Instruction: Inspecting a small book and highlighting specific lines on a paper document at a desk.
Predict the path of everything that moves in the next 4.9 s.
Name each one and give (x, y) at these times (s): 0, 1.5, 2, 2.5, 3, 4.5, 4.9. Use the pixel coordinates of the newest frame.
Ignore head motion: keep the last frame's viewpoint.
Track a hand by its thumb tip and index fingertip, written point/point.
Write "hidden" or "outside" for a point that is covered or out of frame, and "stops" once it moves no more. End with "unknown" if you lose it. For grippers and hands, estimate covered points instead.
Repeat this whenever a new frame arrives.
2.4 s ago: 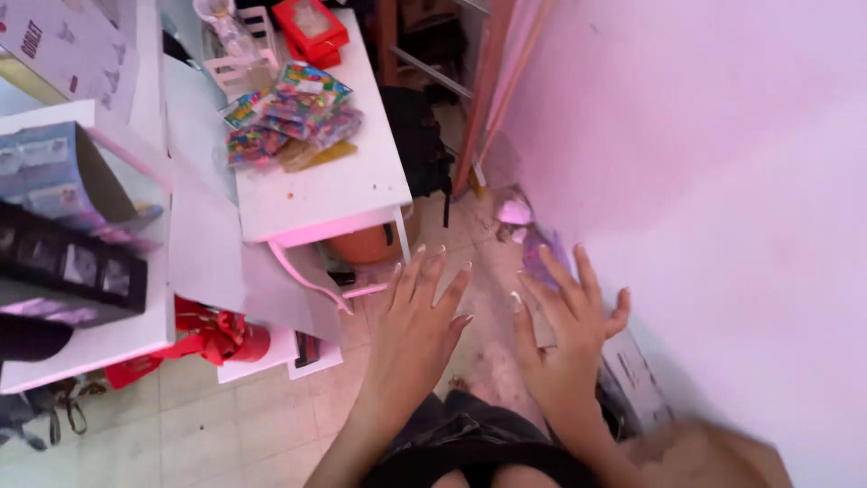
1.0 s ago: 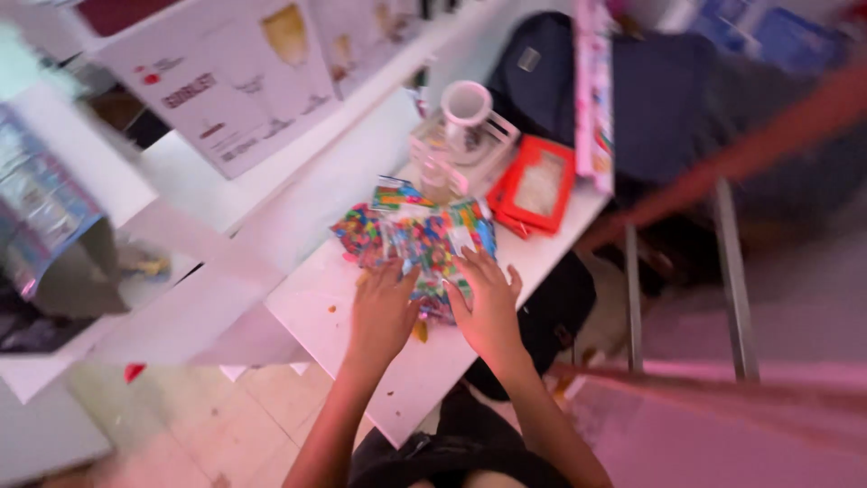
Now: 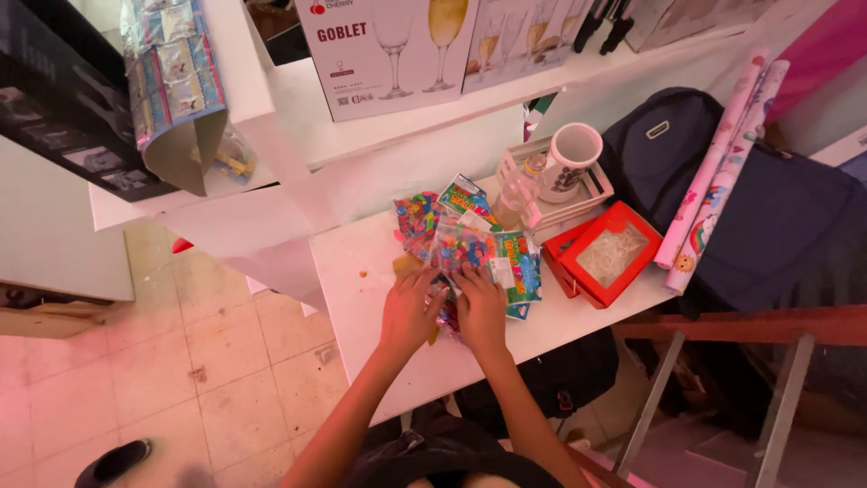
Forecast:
colorful packet of balloons: (448, 287) (238, 373) (217, 368) (215, 369) (212, 374) (211, 388) (221, 359)
left hand: (445, 292)/(440, 273) (203, 389)/(159, 344) (195, 385)/(142, 344) (187, 386)/(130, 353) (179, 394)/(124, 362) (174, 394)/(141, 359) (207, 377)/(160, 345)
right hand: (461, 293)/(450, 273) (279, 353)/(267, 289) (260, 370)/(245, 307) (266, 357)/(254, 313) (257, 370)/(245, 331) (268, 355)/(257, 341) (232, 365)/(223, 319)

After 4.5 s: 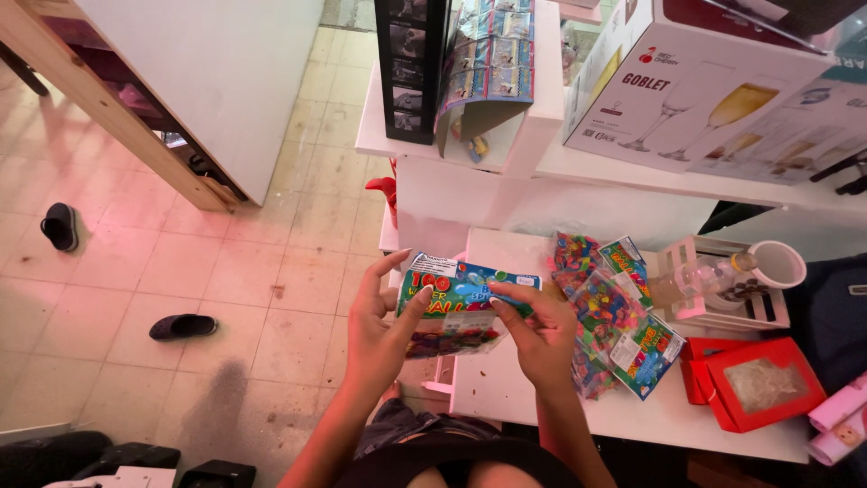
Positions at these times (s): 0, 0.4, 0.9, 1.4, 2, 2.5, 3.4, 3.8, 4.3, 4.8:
colorful packet of balloons: (461, 304) (460, 286) (446, 317) (452, 329) (464, 315) (478, 320) (563, 339) (638, 341) (617, 327) (614, 319)
left hand: (427, 294)/(406, 255) (433, 294)/(409, 251) (446, 314)/(446, 276) (448, 317)/(454, 313) (435, 307)/(435, 292) (450, 318)/(449, 308) (546, 297)/(543, 305) (622, 321)/(619, 320) (620, 347)/(634, 311) (620, 334)/(629, 306)
right hand: (496, 302)/(494, 287) (481, 294)/(493, 256) (455, 323)/(450, 296) (468, 324)/(459, 313) (497, 306)/(504, 294) (536, 293)/(510, 287) (588, 343)/(608, 319) (650, 356)/(672, 345) (627, 330)/(645, 334) (619, 334)/(635, 305)

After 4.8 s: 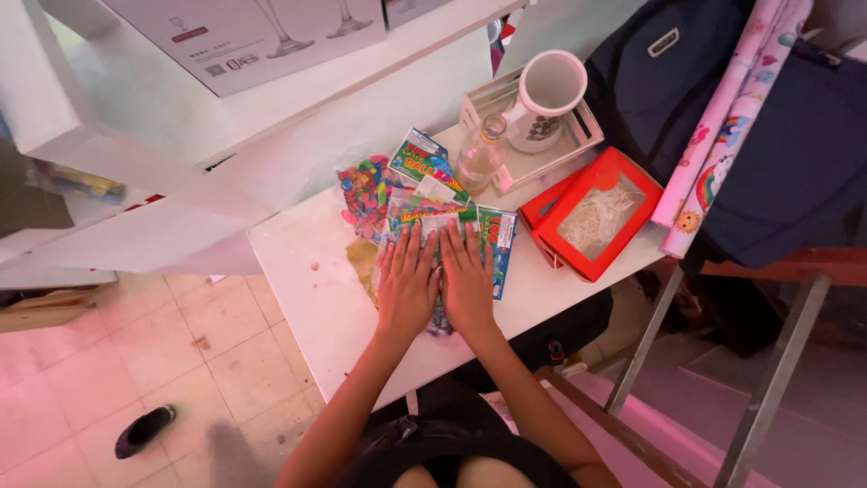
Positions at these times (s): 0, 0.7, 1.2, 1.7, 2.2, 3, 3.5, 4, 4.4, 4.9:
left hand: (440, 268)/(435, 234) (374, 312)/(365, 273) outside outside outside outside outside outside outside outside
right hand: (444, 264)/(439, 229) (387, 290)/(383, 255) outside outside outside outside outside outside outside outside

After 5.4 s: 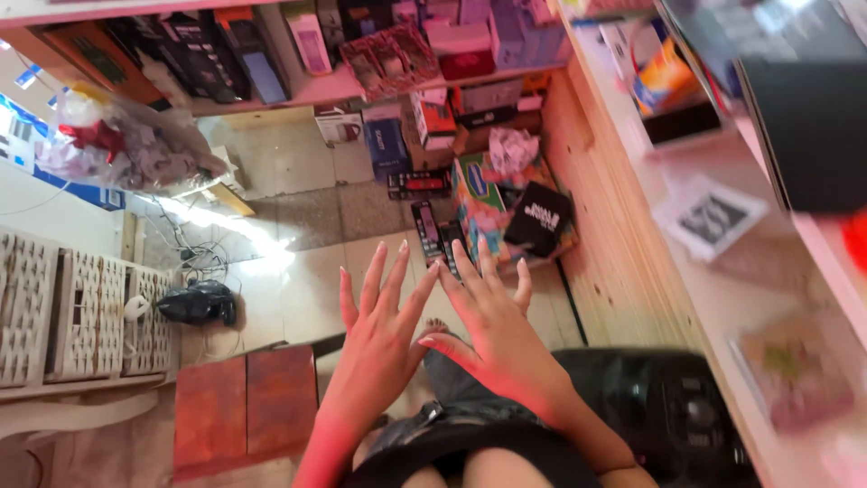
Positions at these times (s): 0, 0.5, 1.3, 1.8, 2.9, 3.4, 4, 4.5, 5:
left hand: (435, 327)/(437, 268) (380, 134)/(371, 62) outside outside outside outside outside outside outside
right hand: (422, 339)/(436, 266) (376, 121)/(376, 68) outside outside outside outside outside outside outside

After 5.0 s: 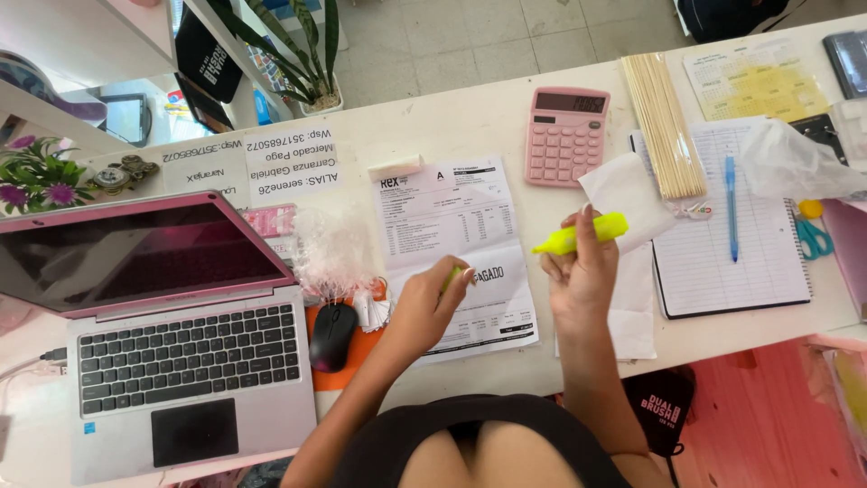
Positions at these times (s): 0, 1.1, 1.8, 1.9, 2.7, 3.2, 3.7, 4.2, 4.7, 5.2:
yellow highlighter: (585, 235) (431, 226) (426, 230) (426, 230) (445, 228) (468, 225) (474, 224) (472, 231) (489, 225) (506, 221)
left hand: (467, 277)/(470, 281) (437, 271)/(429, 249) (423, 284)/(426, 236) (423, 281)/(426, 235) (437, 273)/(426, 267) (443, 278)/(426, 276) stops
right hand: (589, 209)/(567, 226) (410, 218)/(416, 213) (406, 225)/(412, 221) (407, 225)/(414, 222) (426, 219)/(430, 216) (448, 215)/(454, 214) (456, 214)/(461, 213) (453, 218)/(459, 218) (471, 212)/(477, 214) (490, 208)/(495, 211)

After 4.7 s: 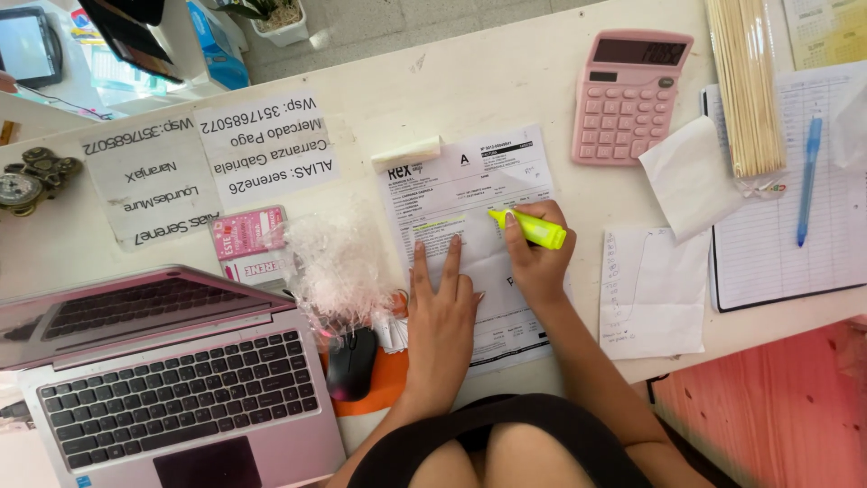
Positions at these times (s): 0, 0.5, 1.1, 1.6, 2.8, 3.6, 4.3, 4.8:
yellow highlighter: (532, 229) (552, 221) (551, 223) (577, 219) (504, 236) (539, 229) (477, 248) (455, 239)
left hand: (480, 292)/(460, 291) (481, 293)/(460, 294) (480, 293)/(459, 293) (480, 294)/(458, 294) (481, 293)/(458, 292) (480, 292)/(457, 292) (471, 291)/(462, 266) (455, 291)/(455, 251)
right hand: (511, 215)/(516, 214) (532, 206)/(538, 208) (533, 208)/(539, 210) (561, 204)/(565, 205) (486, 220)/(495, 219) (521, 213)/(530, 215) (454, 241)/(464, 232) (435, 235)/(442, 225)

